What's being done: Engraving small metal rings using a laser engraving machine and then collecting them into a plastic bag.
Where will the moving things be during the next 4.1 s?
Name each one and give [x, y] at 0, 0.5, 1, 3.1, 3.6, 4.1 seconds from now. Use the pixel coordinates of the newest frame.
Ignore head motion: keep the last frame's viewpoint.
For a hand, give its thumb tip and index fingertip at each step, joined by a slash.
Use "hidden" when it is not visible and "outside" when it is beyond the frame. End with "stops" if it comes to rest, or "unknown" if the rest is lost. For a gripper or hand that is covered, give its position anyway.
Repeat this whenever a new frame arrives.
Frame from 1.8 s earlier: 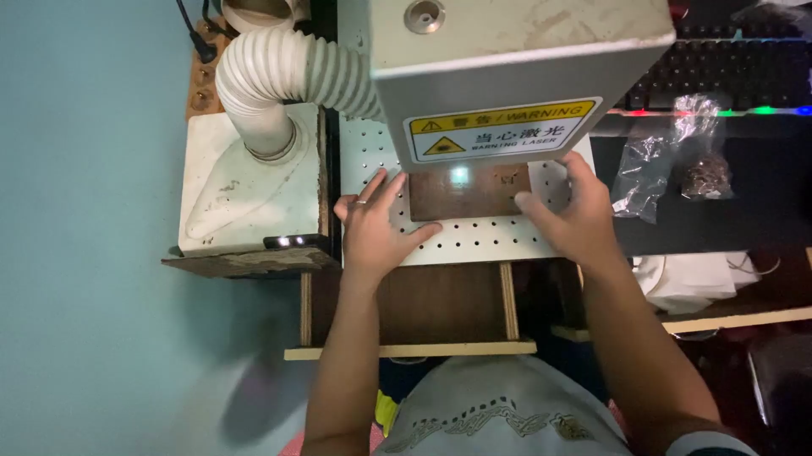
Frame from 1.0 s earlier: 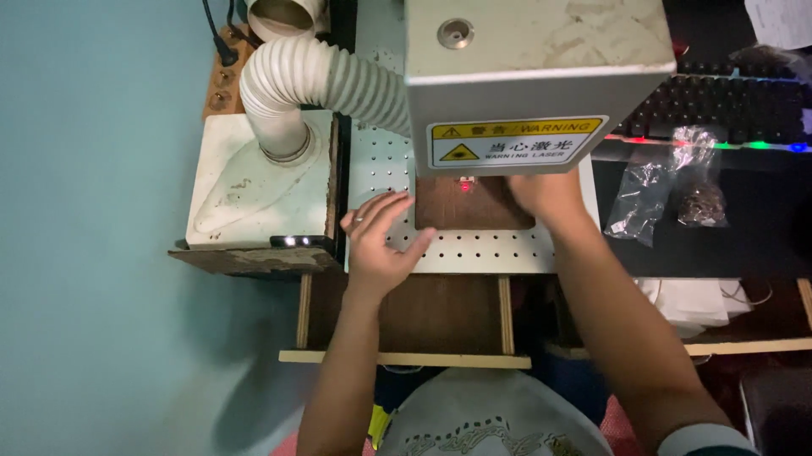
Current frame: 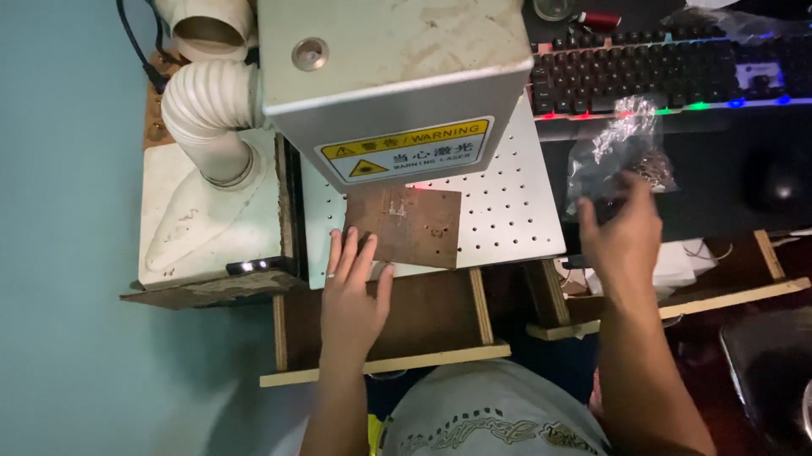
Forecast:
clear plastic bag: [599, 171] [456, 256] [473, 296] [530, 310] [455, 349] [403, 376]
left hand: [392, 270]/[375, 238] [458, 282]/[434, 218] [468, 311]/[460, 288] unknown
right hand: [582, 204]/[619, 178] [477, 299]/[502, 251] [491, 307]/[483, 284] [538, 327]/[512, 299] [477, 371]/[464, 368] [444, 124]/[434, 119]

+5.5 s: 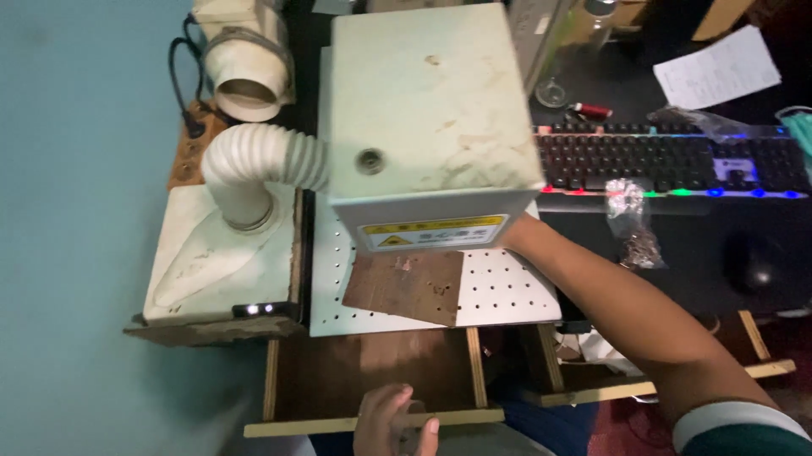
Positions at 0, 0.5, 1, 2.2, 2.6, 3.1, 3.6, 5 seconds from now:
clear plastic bag: [409, 428] [399, 404] [394, 402] [456, 262] [495, 228] [509, 213] hidden [434, 253]
bunch of small metal rings: hidden hidden [474, 201] [511, 188] [568, 166] [566, 163] [507, 213] [484, 244]
left hand: [435, 415]/[407, 390] [426, 405]/[401, 382] [426, 401]/[400, 377] [497, 260]/[476, 228] [525, 227]/[496, 206] [529, 223]/[503, 182] [486, 196]/[476, 169] [467, 241]/[448, 202]
right hand: [407, 252]/[391, 221] [452, 217]/[452, 216] [450, 212]/[458, 214] [509, 162]/[506, 165] [555, 123]/[556, 144] [569, 98]/[565, 130] [495, 175]/[502, 189] [463, 216]/[454, 205]

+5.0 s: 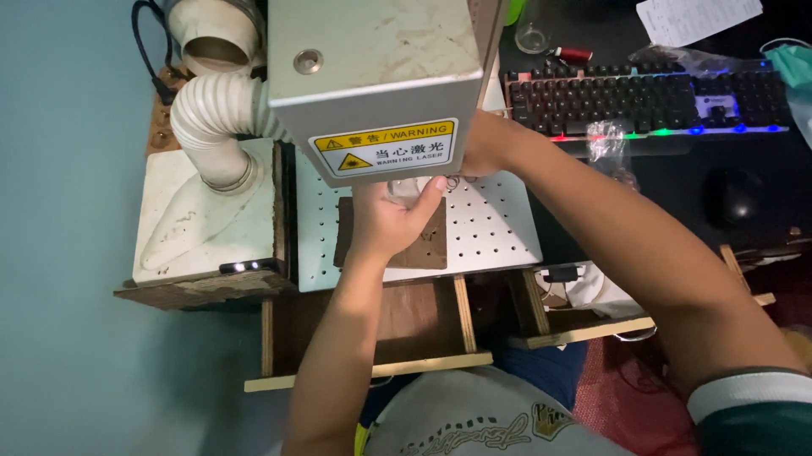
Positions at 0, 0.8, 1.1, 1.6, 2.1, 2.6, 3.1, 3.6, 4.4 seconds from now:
clear plastic bag: [409, 190] [413, 188] [413, 187] [428, 184] [444, 175] [445, 171] [446, 173] hidden hidden
bunch of small metal rings: [457, 177] [468, 166] [472, 164] [472, 165] [476, 167] stops
left hand: [441, 176]/[420, 137] [449, 177]/[421, 154] [446, 177]/[417, 147] [452, 178]/[432, 164] [465, 161]/[441, 130] [464, 160]/[448, 132] [464, 161]/[454, 133] [459, 154]/[455, 131] [468, 151]/[456, 127]
right hand: [442, 160]/[434, 152] [462, 135]/[445, 116] [464, 136]/[445, 110] [465, 141]/[447, 107] [465, 121]/[457, 110] [472, 140]/[437, 112] [473, 138]/[433, 115] [469, 127]/[437, 103] [477, 132]/[455, 112]

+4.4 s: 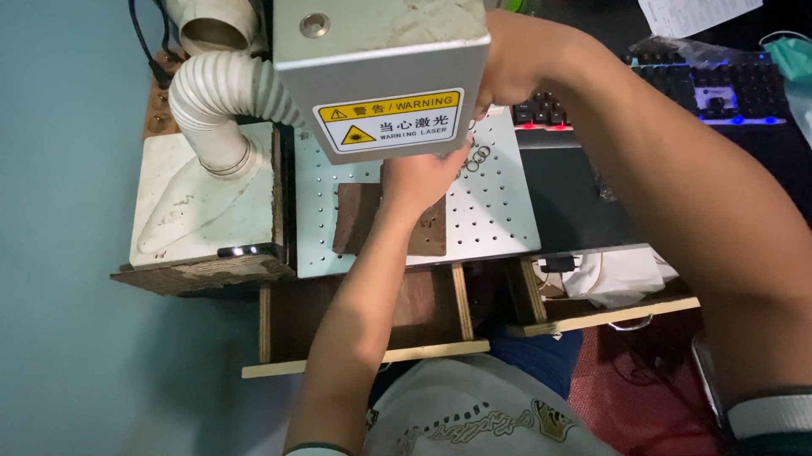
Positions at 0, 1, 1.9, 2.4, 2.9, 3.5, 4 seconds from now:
clear plastic bag: hidden hidden [439, 157] [437, 161] [386, 196] [389, 196] [404, 183]
bunch of small metal rings: [475, 157] [475, 157] [478, 157] [478, 157] [455, 166] stops
left hand: [468, 135]/[455, 111] [472, 128]/[457, 103] [470, 142]/[455, 113] [468, 144]/[458, 121] [422, 185]/[398, 165] [419, 185]/[395, 166] [437, 175]/[415, 159]
right hand: [476, 116]/[455, 96] [478, 67]/[458, 60] [465, 122]/[414, 88] [469, 104]/[429, 83] [479, 162]/[477, 145] [452, 139]/[456, 135] [454, 158]/[427, 140]

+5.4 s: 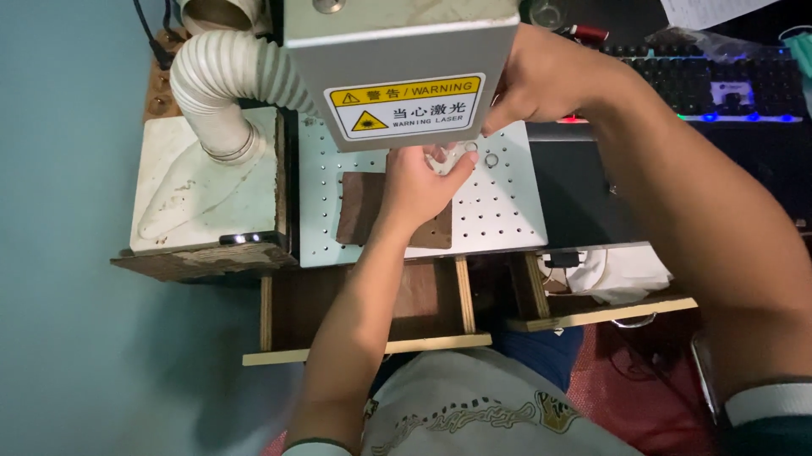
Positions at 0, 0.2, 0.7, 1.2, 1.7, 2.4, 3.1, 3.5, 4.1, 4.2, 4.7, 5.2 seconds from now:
clear plastic bag: [443, 158] [446, 157] [446, 156] [439, 158] [398, 179] [399, 177] [407, 174] [419, 174] [427, 169] [397, 183] [389, 188] [401, 181]
bunch of small metal rings: [475, 151] [473, 149] [473, 150] [475, 150] [443, 152] [443, 152] [465, 151] [487, 119] [444, 149] [438, 153] [449, 151] [458, 150]
left hand: [472, 156]/[454, 142] [471, 158]/[455, 147] [474, 157]/[455, 142] [465, 156]/[455, 143] [430, 171]/[412, 163] [430, 168]/[414, 162] [443, 166]/[426, 157] [448, 171]/[419, 145] [452, 167]/[433, 150] [430, 173]/[408, 165] [425, 179]/[390, 157] [434, 174]/[412, 162]
right hand: [477, 135]/[437, 89] [482, 142]/[430, 91] [476, 138]/[427, 88] [476, 127]/[429, 101] [492, 162]/[489, 153] [457, 147]/[454, 121] [458, 166]/[457, 157] [468, 134]/[476, 123] [453, 146]/[435, 115] [460, 121]/[444, 100] [417, 149]/[415, 128] [457, 162]/[438, 148]

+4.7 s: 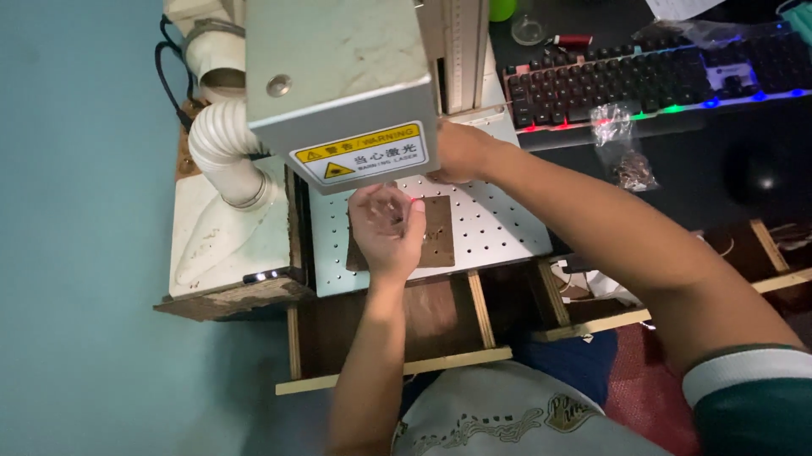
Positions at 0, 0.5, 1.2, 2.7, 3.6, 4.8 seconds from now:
clear plastic bag: [386, 215] [395, 207] [395, 206] [441, 187] [429, 188] [442, 201]
bunch of small metal rings: [440, 174] [451, 170] [457, 164] [461, 151] [430, 181] [440, 203]
left hand: [418, 203]/[382, 187] [426, 197]/[403, 189] [429, 196]/[400, 179] [471, 192]/[440, 165] [454, 189]/[428, 172] [474, 197]/[442, 176]
right hand: [412, 175]/[409, 155] [453, 182]/[434, 171] [458, 184]/[451, 176] [446, 170]/[444, 158] [437, 166]/[404, 157] [450, 198]/[452, 195]

